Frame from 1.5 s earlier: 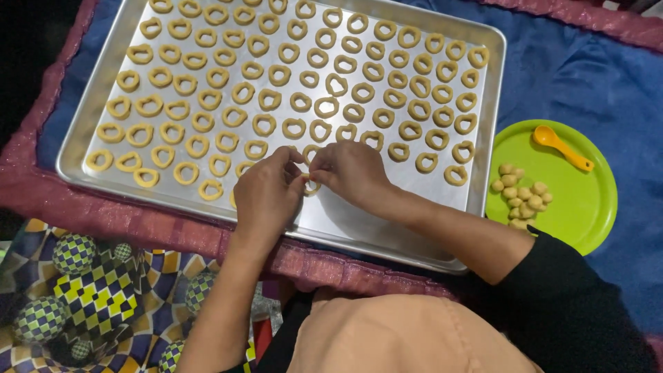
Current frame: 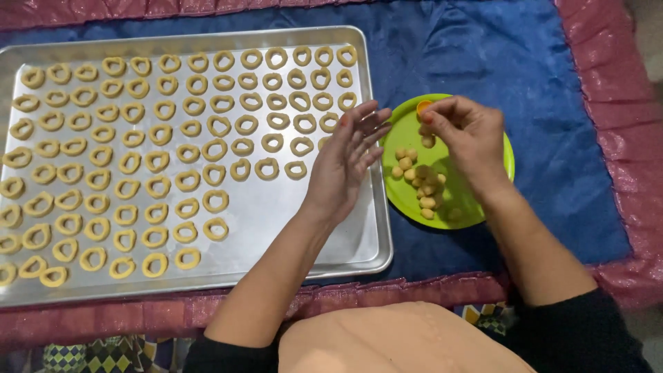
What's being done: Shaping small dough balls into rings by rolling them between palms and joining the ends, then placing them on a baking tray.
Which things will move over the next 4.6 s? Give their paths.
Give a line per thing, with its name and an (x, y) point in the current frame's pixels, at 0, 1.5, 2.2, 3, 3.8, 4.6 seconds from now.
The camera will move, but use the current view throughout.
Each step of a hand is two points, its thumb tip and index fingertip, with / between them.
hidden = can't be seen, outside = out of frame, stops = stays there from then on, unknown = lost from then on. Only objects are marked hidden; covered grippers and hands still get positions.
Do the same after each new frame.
yellow dough piece: (427, 127) hidden (316, 155) (301, 178) (323, 163) hidden
left hand: (347, 113)/(377, 103) (245, 133)/(319, 74) (232, 134)/(316, 72) (232, 127)/(319, 75) (239, 127)/(328, 80) (237, 129)/(322, 77)
right hand: (425, 116)/(422, 112) (317, 234)/(315, 154) (314, 220)/(313, 139) (315, 261)/(296, 190) (320, 219)/(317, 134) (313, 221)/(307, 141)

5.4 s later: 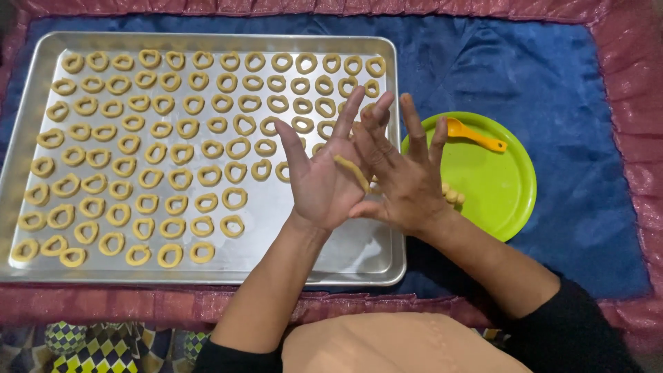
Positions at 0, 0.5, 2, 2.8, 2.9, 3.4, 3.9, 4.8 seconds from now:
yellow dough piece: (353, 172) (328, 180) (375, 137) (370, 148) (368, 147) (380, 151) (380, 153) (233, 237)
left hand: (273, 128)/(364, 90) (269, 128)/(358, 85) (371, 133)/(382, 148) (348, 125)/(348, 112) (349, 126)/(349, 116) (375, 140)/(375, 134) (386, 151)/(383, 143) (231, 241)/(224, 222)
right hand: (339, 220)/(348, 138) (328, 264)/(317, 190) (415, 141)/(387, 115) (402, 140)/(388, 144) (402, 147)/(381, 135) (391, 141)/(392, 134) (381, 148)/(380, 140) (244, 230)/(246, 226)

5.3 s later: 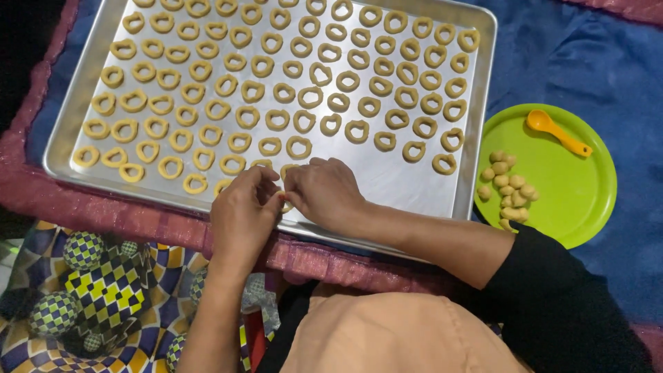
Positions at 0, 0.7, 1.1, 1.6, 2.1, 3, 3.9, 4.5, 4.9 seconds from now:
yellow dough piece: (285, 201) (300, 197) (310, 195) stops
yellow dough piece: hidden hidden hidden (529, 145) (469, 140) hidden hidden (452, 142) (439, 150)
left hand: (280, 201)/(276, 183) (327, 166)/(323, 155) (513, 113)/(510, 91) (515, 106)/(517, 91) (417, 68)/(492, 51) (413, 72)/(501, 55) (411, 74)/(506, 55) stops
right hand: (290, 192)/(295, 196) (406, 152)/(408, 151) (512, 159)/(514, 148) (520, 152)/(527, 138) (453, 200)/(469, 113) (427, 227)/(440, 144) (428, 221)/(442, 140) (431, 215)/(448, 131) (417, 233)/(428, 154)

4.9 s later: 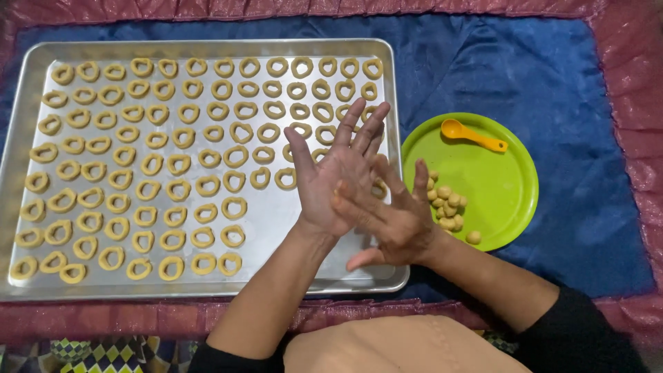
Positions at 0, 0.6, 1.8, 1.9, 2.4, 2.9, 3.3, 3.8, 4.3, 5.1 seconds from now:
yellow dough piece: (338, 192) hidden (343, 194) (334, 205) (338, 198) (341, 192) (347, 193) (336, 193) (342, 192) (352, 191)
left hand: (280, 135)/(365, 95) (276, 139)/(361, 96) (271, 157)/(356, 120) (274, 159)/(356, 122) (275, 157)/(356, 120) (277, 156)/(356, 124) (281, 158)/(360, 125) (273, 157)/(347, 125) (279, 158)/(354, 125) (282, 154)/(361, 127)
right hand: (345, 271)/(332, 197) (344, 259)/(336, 182) (342, 255)/(340, 177) (346, 283)/(329, 214) (345, 268)/(331, 193) (344, 258)/(338, 179) (346, 251)/(348, 173) (337, 256)/(338, 182) (337, 259)/(337, 184) (353, 239)/(367, 149)

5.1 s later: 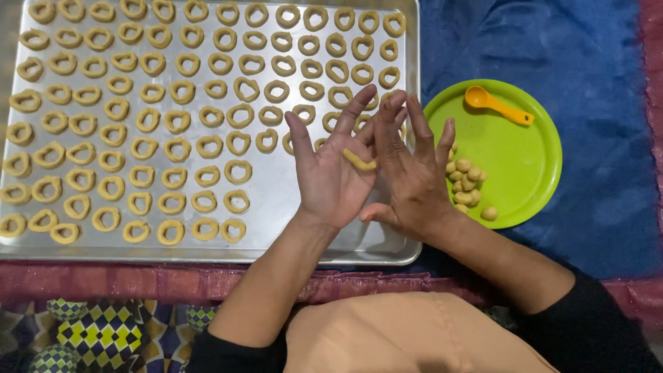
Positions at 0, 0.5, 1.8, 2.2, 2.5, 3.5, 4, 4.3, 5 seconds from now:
yellow dough piece: (359, 162) (372, 166) (374, 139) (377, 138) (387, 139) (389, 142) (310, 154) (253, 178) (248, 174)
left hand: (284, 116)/(375, 90) (306, 124)/(390, 86) (375, 124)/(372, 118) (374, 127)/(369, 121) (366, 129)/(349, 118) (389, 149)/(383, 137) (317, 161)/(305, 142) (252, 186)/(244, 167) (243, 175)/(247, 174)
right hand: (357, 213)/(378, 116) (361, 175)/(371, 145) (361, 163)/(371, 139) (377, 152)/(380, 139) (396, 149)/(409, 135) (391, 138)/(390, 130) (313, 145)/(312, 137) (257, 166)/(261, 162) (256, 150)/(262, 152)

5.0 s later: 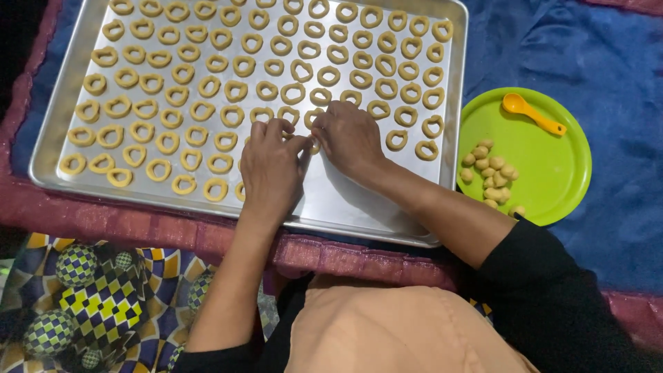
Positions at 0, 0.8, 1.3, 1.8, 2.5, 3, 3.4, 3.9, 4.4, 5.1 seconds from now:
yellow dough piece: (312, 145) (311, 143) (314, 145) (316, 145) (323, 148) (329, 149) stops
yellow dough piece: hidden hidden hidden hidden hidden hidden (490, 163) (454, 156) (400, 146) hidden
left hand: (304, 147)/(308, 146) (297, 141)/(304, 139) (298, 154)/(304, 142) (299, 157)/(305, 140) (330, 139)/(322, 84) (504, 159)/(508, 110) (485, 159)/(487, 119) (366, 83)/(434, 43) (335, 96)/(420, 32) (329, 91)/(431, 45)
right hand: (315, 128)/(319, 130) (327, 122)/(325, 123) (330, 141)/(310, 137) (346, 149)/(319, 144) (478, 121)/(473, 119) (487, 170)/(493, 158) (486, 169)/(490, 156) (400, 198)/(412, 117) (382, 242)/(381, 161) (390, 209)/(398, 130)

